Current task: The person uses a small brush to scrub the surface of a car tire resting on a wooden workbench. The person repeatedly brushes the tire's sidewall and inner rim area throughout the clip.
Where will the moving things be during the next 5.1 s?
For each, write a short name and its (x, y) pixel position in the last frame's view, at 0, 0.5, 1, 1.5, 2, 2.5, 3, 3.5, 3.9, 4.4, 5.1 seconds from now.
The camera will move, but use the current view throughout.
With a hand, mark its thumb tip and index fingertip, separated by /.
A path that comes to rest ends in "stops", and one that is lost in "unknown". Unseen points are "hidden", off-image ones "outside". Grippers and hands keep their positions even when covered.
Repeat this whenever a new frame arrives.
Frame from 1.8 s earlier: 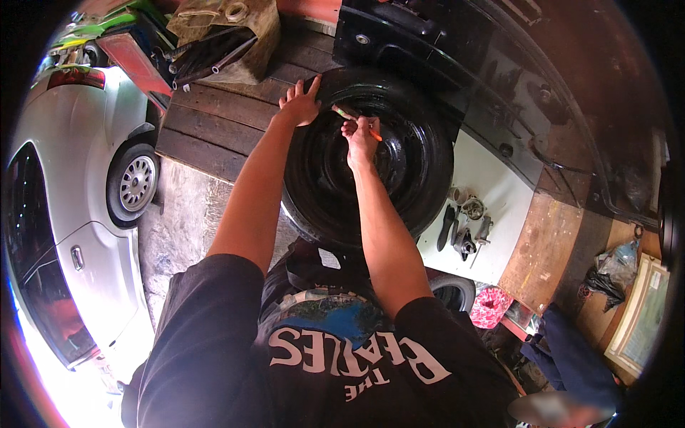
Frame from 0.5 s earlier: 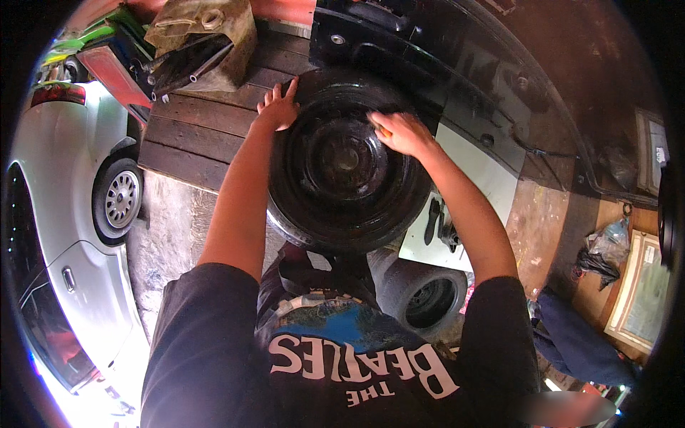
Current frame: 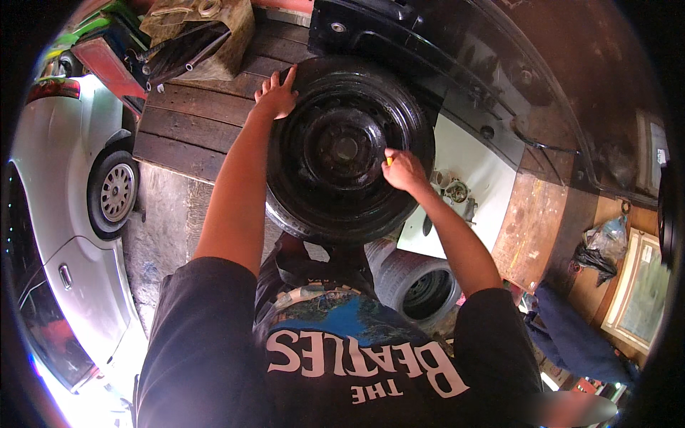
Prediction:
small paintbrush with orange handle: (389, 160) (389, 161) (336, 191) (342, 112) (307, 161) (369, 96) (349, 193) (395, 141) (330, 178) (362, 102) (383, 149)
right hand: (383, 162)/(385, 156) (387, 164)/(391, 155) (335, 192)/(345, 185) (338, 108)/(340, 113) (303, 153)/(308, 160) (362, 89)/(365, 93) (342, 192)/(347, 189) (390, 140)/(393, 130) (323, 182)/(328, 181) (358, 93)/(362, 98) (376, 152)/(382, 146)

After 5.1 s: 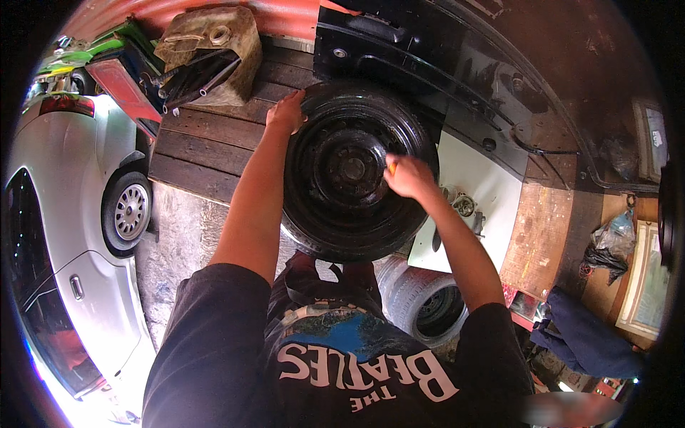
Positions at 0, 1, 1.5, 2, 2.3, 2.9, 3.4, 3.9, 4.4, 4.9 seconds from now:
small paintbrush with orange handle: (391, 168) (341, 157) (323, 140) (389, 176) (404, 130) (428, 162) (423, 215) (421, 223) (351, 253) (342, 270)
right hand: (384, 171)/(389, 165) (335, 175)/(339, 179) (316, 133)/(318, 137) (383, 173)/(387, 169) (399, 127)/(397, 115) (424, 159)/(430, 159) (421, 212)/(426, 213) (421, 220)/(421, 221) (350, 252)/(354, 254) (342, 279)/(344, 273)

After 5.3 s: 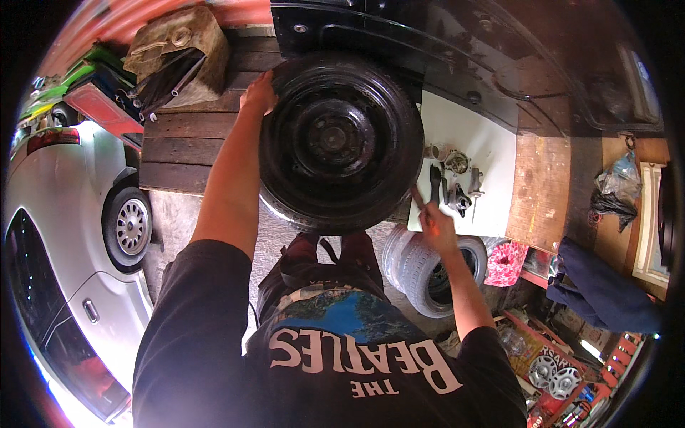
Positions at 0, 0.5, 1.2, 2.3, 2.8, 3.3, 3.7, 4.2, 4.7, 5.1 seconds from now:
small paintbrush with orange handle: (425, 211) (389, 225) (292, 215) (365, 221) (424, 110) (421, 132) (419, 182) (408, 210) (350, 88) (288, 58)
left hand: (275, 95)/(270, 70) (274, 98)/(269, 72) (276, 99)/(268, 73) (273, 98)/(268, 74) (275, 99)/(268, 74) (274, 100)/(270, 74) (274, 100)/(268, 75) (277, 100)/(269, 75) (279, 101)/(263, 87) (283, 101)/(266, 92)
right hand: (421, 213)/(425, 212) (382, 228)/(385, 213) (289, 216)/(294, 213) (363, 222)/(366, 219) (422, 116)/(426, 105) (422, 139)/(424, 130) (418, 187)/(419, 178) (408, 213)/(407, 208) (356, 82)/(352, 83) (285, 56)/(290, 54)

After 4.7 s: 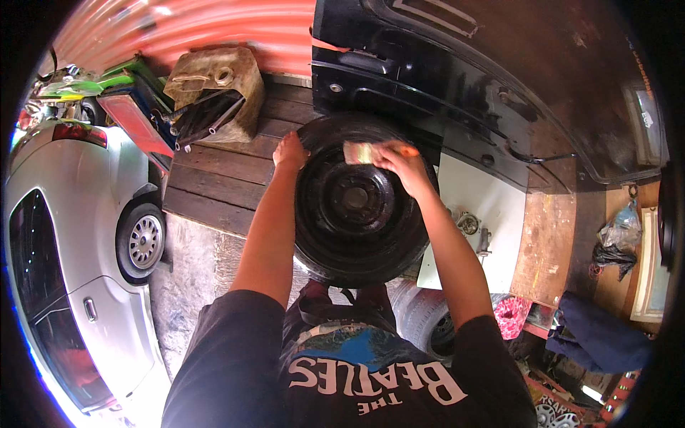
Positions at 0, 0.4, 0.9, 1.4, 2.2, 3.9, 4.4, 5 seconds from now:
small paintbrush with orange handle: (377, 153) (322, 116) (367, 120) (309, 190) (305, 120) (284, 123) (275, 171) (350, 96)
left hand: (308, 154)/(295, 138) (312, 155)/(297, 143) (291, 145)/(287, 140) (287, 148)/(286, 142) (274, 157)/(275, 161) (261, 154)/(278, 148) (254, 157)/(278, 146) (263, 150)/(281, 147)
right hand: (383, 149)/(379, 148) (319, 113)/(324, 112) (362, 121)/(366, 114) (309, 195)/(303, 188) (300, 126)/(304, 122) (285, 129)/(289, 121) (272, 171)/(273, 168) (345, 103)/(351, 100)

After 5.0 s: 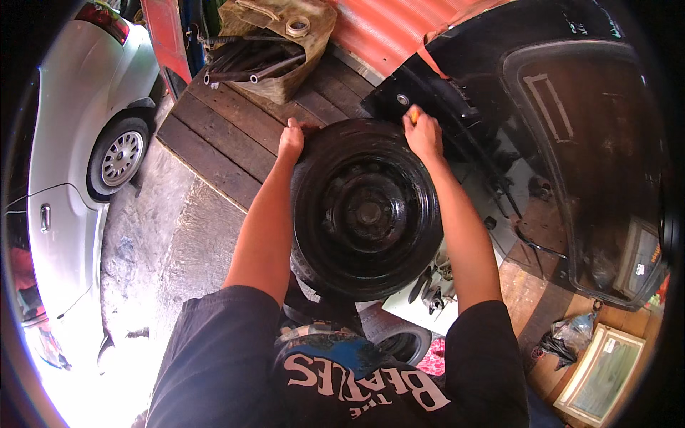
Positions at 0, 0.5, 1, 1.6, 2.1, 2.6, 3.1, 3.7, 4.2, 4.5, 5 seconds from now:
small paintbrush with orange handle: (413, 114) (351, 113) (437, 163) (427, 139) (448, 175) (444, 258) (452, 224) (407, 306) (321, 306) (341, 308) (331, 189)
left hand: (295, 118)/(313, 123) (314, 126)/(309, 128) (320, 116)/(312, 124) (324, 113)/(313, 124) (322, 113)/(310, 123) (325, 110)/(311, 120) (322, 106)/(307, 114) (324, 108)/(309, 114) (333, 109)/(328, 109) (343, 117)/(339, 113) (343, 110)/(338, 118)
right hand: (405, 118)/(411, 118) (353, 114)/(358, 113) (449, 164)/(447, 167) (425, 141)/(426, 137) (455, 171)/(451, 172) (446, 248)/(447, 250) (460, 226)/(457, 224) (412, 308)/(409, 307) (316, 312)/(321, 305) (337, 314)/(338, 305) (326, 199)/(325, 183)

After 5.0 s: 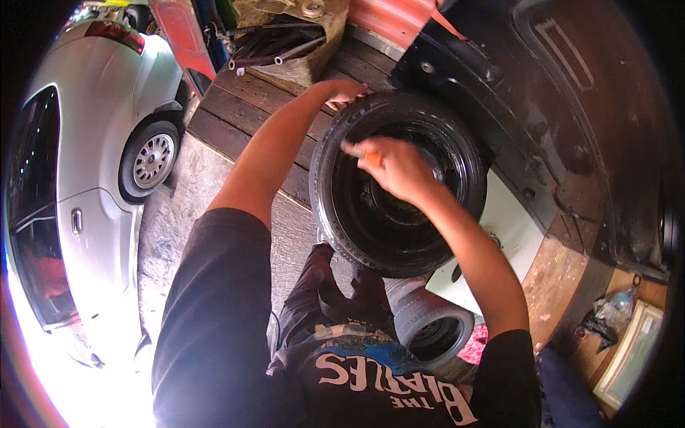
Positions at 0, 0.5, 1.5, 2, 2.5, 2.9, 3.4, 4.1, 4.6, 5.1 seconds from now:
small paintbrush with orange handle: (363, 154) (304, 144) (285, 202) (327, 133) (307, 238) (294, 230) (311, 210) (411, 298) (399, 305) (458, 262)
left hand: (366, 84)/(363, 95) (361, 73)/(365, 87) (370, 102)/(378, 99) (370, 102)/(378, 99) (369, 103)/(376, 98) (372, 103)/(376, 96) (360, 98)/(364, 95) (352, 101)/(362, 95) (353, 96)/(345, 94) (376, 100)/(373, 77)
right hand: (359, 164)/(356, 149) (305, 142)/(310, 141) (286, 208)/(295, 200) (318, 142)/(322, 137) (300, 254)/(304, 247) (301, 236)/(305, 234) (307, 228)/(311, 223) (411, 300)/(412, 295) (391, 306)/(397, 302) (457, 265)/(458, 260)

